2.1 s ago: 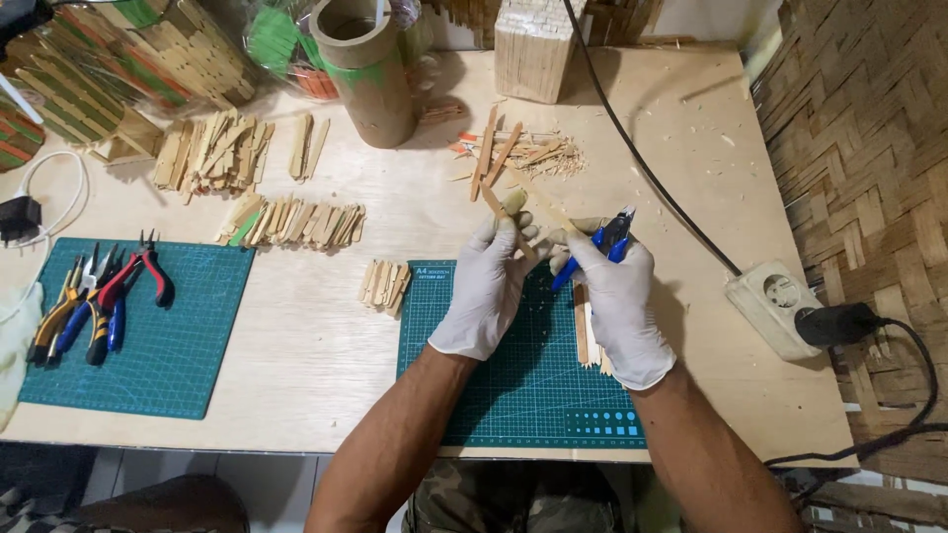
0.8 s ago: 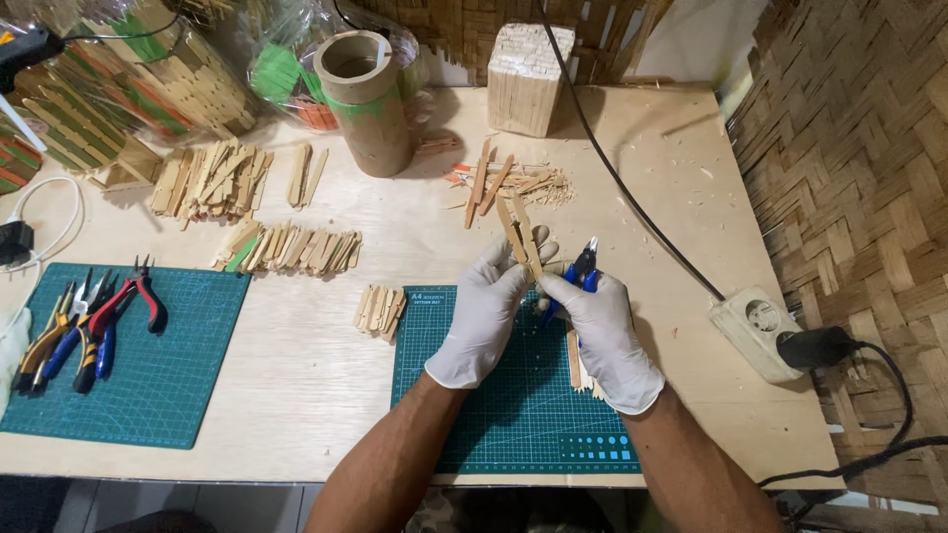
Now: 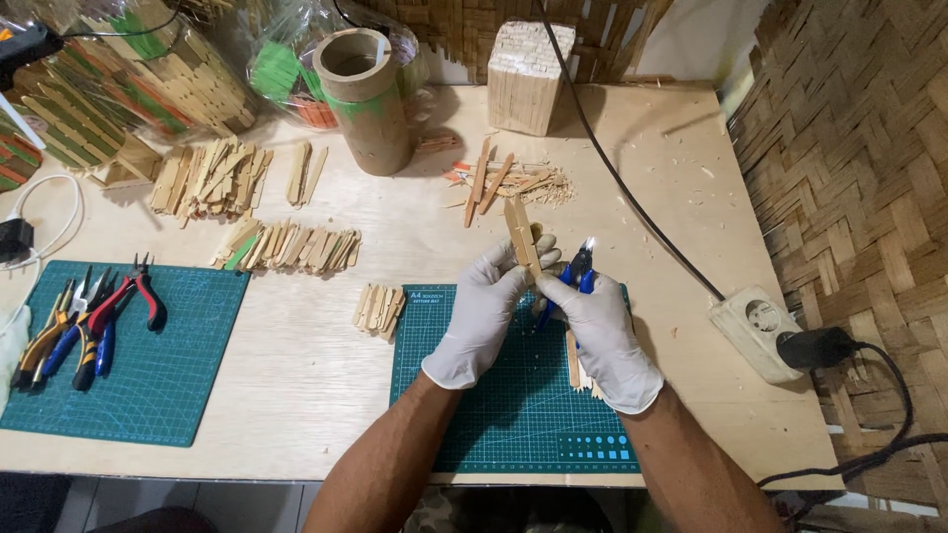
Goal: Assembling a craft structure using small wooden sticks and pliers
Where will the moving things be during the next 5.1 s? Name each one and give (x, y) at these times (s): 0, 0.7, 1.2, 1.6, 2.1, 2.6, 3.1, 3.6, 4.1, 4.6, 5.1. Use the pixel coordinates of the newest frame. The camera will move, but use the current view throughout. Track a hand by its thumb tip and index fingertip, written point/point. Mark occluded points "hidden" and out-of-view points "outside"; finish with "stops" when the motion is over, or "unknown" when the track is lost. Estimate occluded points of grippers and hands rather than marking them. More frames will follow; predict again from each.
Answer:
blue-handled cutting pliers: (579, 269) (578, 270) (578, 270) (577, 268) (576, 270) (586, 267) (592, 266) (602, 263) stops
notched tan wooden stick: (515, 237) (518, 236) (518, 236) (519, 236) (518, 237) (517, 242) (502, 237) (376, 201) hidden hidden hidden
notched pale pointed wooden stick: (527, 237) (528, 236) (529, 236) (529, 236) (528, 237) (537, 236) (544, 230) (555, 227) stops
left hand: (539, 267)/(540, 228) (536, 274)/(538, 230) (539, 271)/(540, 230) (538, 275)/(542, 232) (533, 282)/(540, 234) (524, 275)/(533, 230) (516, 252)/(518, 229) (388, 218)/(381, 216) (214, 175)/(206, 171) (211, 161)/(199, 152) (519, 262)/(511, 218)
right hand: (532, 281)/(541, 278) (526, 277)/(539, 281) (519, 274)/(537, 276) (519, 274)/(537, 273) (522, 278)/(538, 275) (536, 277)/(545, 270) (540, 276)/(551, 265) (550, 274)/(561, 265) stops

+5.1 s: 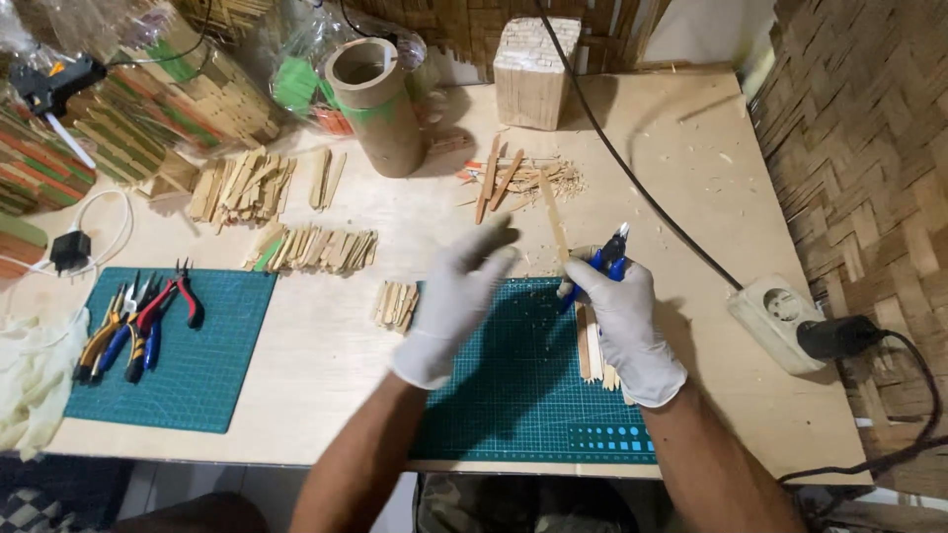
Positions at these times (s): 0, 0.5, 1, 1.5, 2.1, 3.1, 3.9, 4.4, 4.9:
blue-handled cutting pliers: (610, 255) (622, 262) (651, 276) (640, 303) (624, 279) (610, 291) (638, 271) (635, 255) (616, 261)
notched pale pointed wooden stick: (555, 218) (500, 229) (536, 259) (551, 288) (549, 292) (552, 302) (560, 291) stops
plain pointed wooden stick: hidden hidden hidden hidden hidden hidden (633, 333) (593, 313) (569, 299)
left hand: (517, 255)/(509, 213) (510, 233)/(513, 227) (545, 265)/(555, 255) (565, 290)/(568, 295) (564, 295)/(565, 305) (560, 298)/(561, 320) (580, 289)/(579, 311) (586, 292)/(585, 302) (574, 293)/(589, 301)
right hand: (558, 263)/(568, 255) (583, 261)/(590, 266) (629, 302)/(637, 303) (614, 343)/(646, 336) (583, 308)/(602, 309) (597, 320)/(606, 315) (618, 298)/(632, 302) (598, 281)/(603, 270) (571, 267)/(580, 257)

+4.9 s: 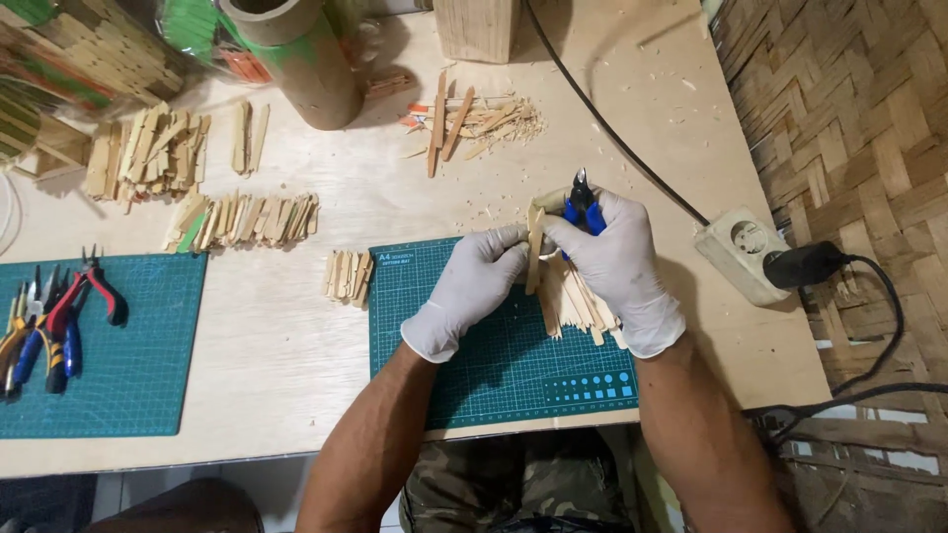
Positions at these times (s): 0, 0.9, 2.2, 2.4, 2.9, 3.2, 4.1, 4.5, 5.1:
blue-handled cutting pliers: (582, 206) (538, 224) (557, 223) (551, 230) (563, 217) (562, 221) (563, 217) (575, 211) (581, 208)
notched pale pointed wooden stick: (532, 244) (474, 199) (453, 196) (460, 196) (469, 200) (466, 199) (469, 200) stops
plain pointed wooden stick: (535, 252) (478, 202) (456, 197) (463, 198) (472, 201) (469, 200) (473, 201) stops
left hand: (540, 244)/(556, 252) (495, 203)/(504, 197) (426, 177)/(449, 161) (439, 179)/(461, 169) (453, 187)/(478, 178) (448, 188)/(473, 171) (445, 182)/(463, 167) (443, 181)/(451, 174) (441, 185)/(450, 184)
right hand: (534, 216)/(543, 205) (480, 231)/(500, 250) (497, 228)/(508, 210) (488, 233)/(503, 206) (503, 222)/(515, 220) (504, 226)/(514, 217) (504, 228)/(512, 214) (518, 223)/(525, 214) (526, 216)/(528, 201)

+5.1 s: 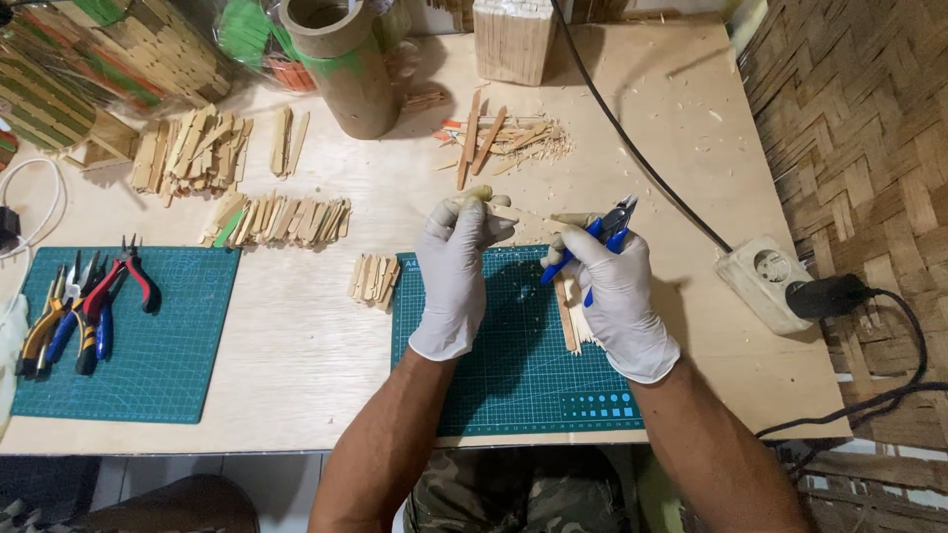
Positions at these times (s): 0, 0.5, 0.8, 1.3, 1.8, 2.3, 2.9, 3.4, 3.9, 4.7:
left hand: (477, 198)/(485, 197) (474, 196)/(485, 193) (482, 199)/(487, 192) (490, 200)/(489, 188) (484, 197)/(483, 188) (494, 203)/(487, 191) (491, 204)/(491, 194) (496, 204)/(489, 192) (494, 204)/(486, 194) (507, 210)/(500, 191)
right hand: (557, 232)/(560, 219) (550, 237)/(553, 219) (552, 232)/(556, 221) (557, 230)/(562, 214) (545, 234)/(566, 209) (560, 221)/(575, 201) (560, 227)/(575, 207) (561, 226)/(574, 203) (564, 225)/(574, 211) (572, 227)/(582, 215)

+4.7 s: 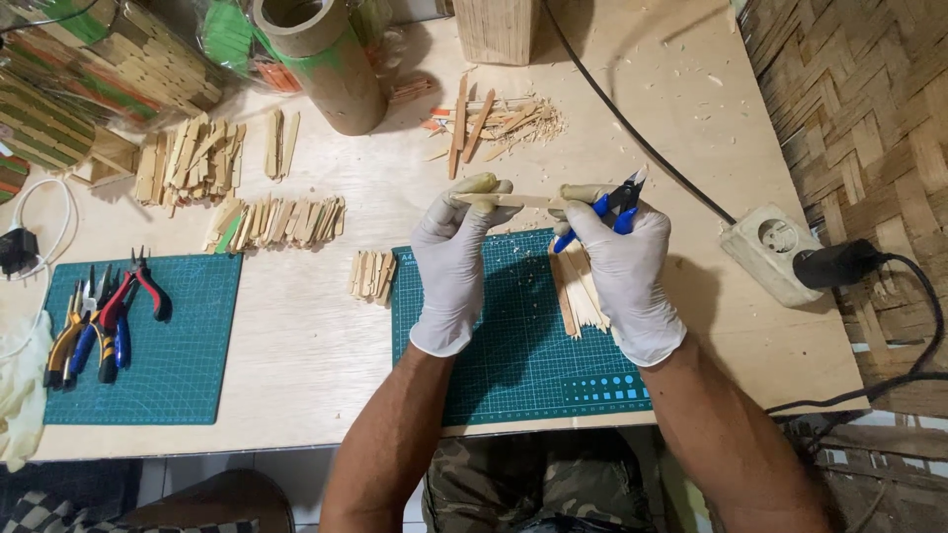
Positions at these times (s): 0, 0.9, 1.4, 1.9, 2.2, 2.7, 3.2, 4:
blue-handled cutting pliers: (619, 203) (608, 213) (582, 219) (623, 197) (615, 200) (634, 188) (624, 192) (564, 226)
notched pale pointed wooden stick: (510, 200) (504, 204) (509, 209) (546, 227) (564, 232) (563, 219) (557, 217) (512, 193)
plain pointed wooden stick: (512, 200) (507, 204) (512, 210) (546, 227) (564, 232) (563, 219) (557, 217) (512, 193)
left hand: (491, 197)/(484, 178) (510, 203)/(510, 193) (485, 194)/(501, 183) (552, 229)/(561, 238) (568, 248)/(578, 258) (562, 231)/(572, 224) (552, 231)/(557, 240) (514, 203)/(519, 208)
right hand: (562, 209)/(571, 196) (554, 213)/(561, 199) (525, 215)/(531, 210) (565, 195)/(576, 189) (550, 213)/(567, 196) (580, 193)/(590, 186) (563, 197)/(574, 192) (526, 237)/(532, 244)

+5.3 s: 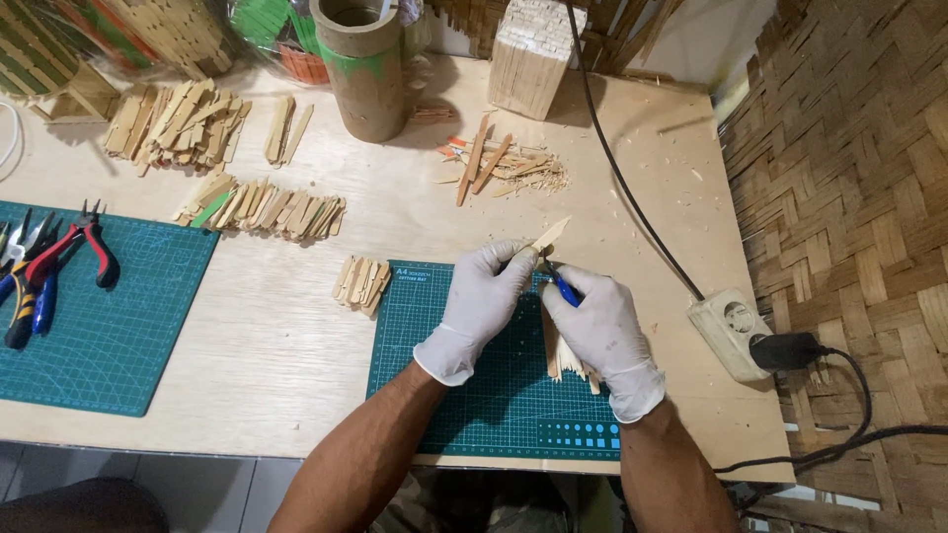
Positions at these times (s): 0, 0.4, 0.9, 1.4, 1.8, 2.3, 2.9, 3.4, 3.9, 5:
notched pale pointed wooden stick: (542, 241) (545, 244) (539, 243) (535, 241) (531, 237) (534, 239) (530, 237) (520, 223) (534, 252) (533, 258)
plain pointed wooden stick: (542, 243) (545, 244) (539, 244) (535, 241) (531, 237) (534, 239) (530, 237) (520, 223) (534, 253) (533, 258)
left hand: (537, 253)/(545, 253) (545, 255)/(553, 254) (537, 252)/(545, 252) (532, 250)/(541, 252) (526, 247)/(535, 254) (529, 253)/(536, 255) (527, 250)/(536, 248) (512, 239)/(517, 225) (527, 260)/(530, 250) (524, 267)/(531, 262)
right hand: (538, 286)/(543, 282) (542, 287)/(543, 286) (537, 282)/(548, 278) (530, 278)/(542, 263) (519, 286)/(538, 289) (540, 283)/(548, 280) (533, 272)/(547, 283) (539, 277)/(547, 258) (551, 293)/(557, 278) (547, 296)/(554, 285)

